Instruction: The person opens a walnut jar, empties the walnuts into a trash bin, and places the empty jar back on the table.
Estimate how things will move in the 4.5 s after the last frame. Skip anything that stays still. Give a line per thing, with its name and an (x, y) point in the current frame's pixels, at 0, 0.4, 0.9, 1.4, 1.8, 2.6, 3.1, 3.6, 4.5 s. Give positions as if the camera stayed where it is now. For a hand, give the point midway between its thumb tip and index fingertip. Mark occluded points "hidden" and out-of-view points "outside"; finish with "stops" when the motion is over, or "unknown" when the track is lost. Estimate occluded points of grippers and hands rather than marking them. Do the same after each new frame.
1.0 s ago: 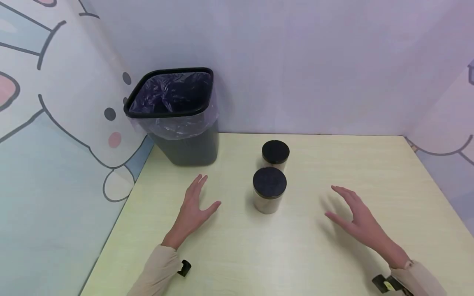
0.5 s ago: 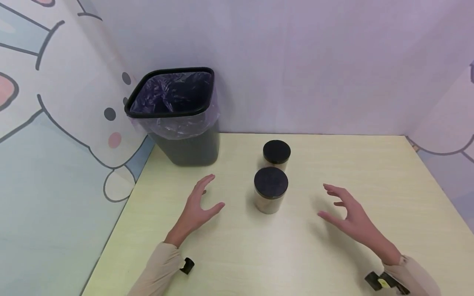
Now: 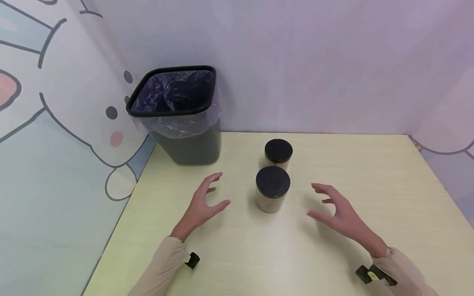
black round jar lid: (273, 181) (273, 181) (273, 181) (273, 181) (273, 181) (268, 185) (266, 188) (261, 194) (253, 198)
left hand: (225, 189) (227, 187) (232, 185) (237, 183) (239, 182) (247, 184) (254, 189) (262, 195) (261, 200)
right hand: (313, 201) (304, 199) (294, 196) (281, 195) (275, 196) (273, 198) (277, 198) (277, 200) (274, 208)

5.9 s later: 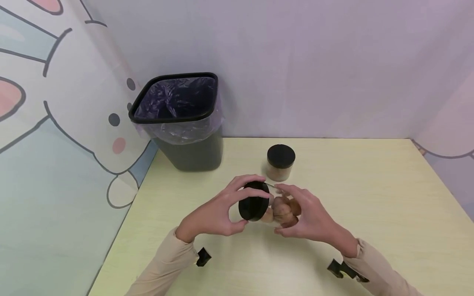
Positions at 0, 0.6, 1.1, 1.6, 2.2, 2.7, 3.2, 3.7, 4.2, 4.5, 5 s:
left hand: (258, 212) (261, 203) (260, 211) (258, 215) (263, 207) (262, 208) (260, 215) (262, 209) (261, 213) (261, 222) (260, 216)

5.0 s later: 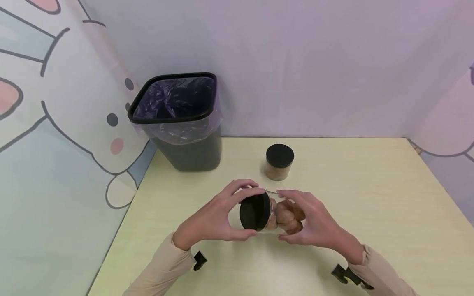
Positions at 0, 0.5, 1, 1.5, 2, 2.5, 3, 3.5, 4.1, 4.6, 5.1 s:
clear plastic walnut jar: (281, 214) (283, 214) (282, 213) (283, 213) (282, 211) (283, 210) (285, 209) (286, 208) stops
black round jar lid: (255, 210) (258, 209) (257, 208) (254, 206) (248, 206) (243, 206) (239, 207) (236, 208) (234, 207) (234, 209) (234, 211)
left hand: (260, 217) (262, 217) (261, 215) (258, 212) (252, 210) (248, 210) (246, 211) (243, 212) (242, 210) (241, 212) (242, 215)
right hand: (281, 219) (283, 219) (282, 218) (284, 219) (285, 218) (286, 217) (289, 216) (291, 215) stops

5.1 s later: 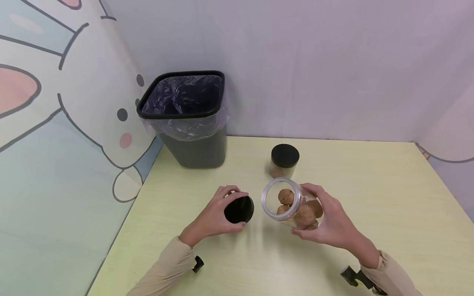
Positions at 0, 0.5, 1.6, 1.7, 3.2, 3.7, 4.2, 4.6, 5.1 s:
clear plastic walnut jar: (293, 206) (293, 205) (292, 206) (292, 206) (299, 174) (300, 163) (295, 150) (288, 140) (282, 126)
left hand: (246, 213) (246, 213) (247, 214) (246, 215) (210, 168) (179, 145) (154, 129) (142, 113) (148, 106)
right hand: (298, 212) (299, 212) (298, 213) (299, 213) (305, 185) (305, 173) (301, 160) (296, 150) (291, 136)

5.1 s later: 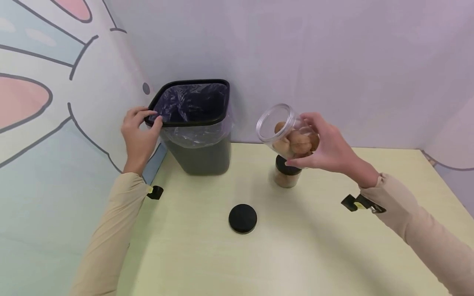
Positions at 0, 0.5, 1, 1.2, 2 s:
clear plastic walnut jar: (287, 133) (281, 122) (267, 112) (263, 107) (251, 96)
right hand: (296, 143) (290, 129) (275, 117) (271, 113) (260, 100)

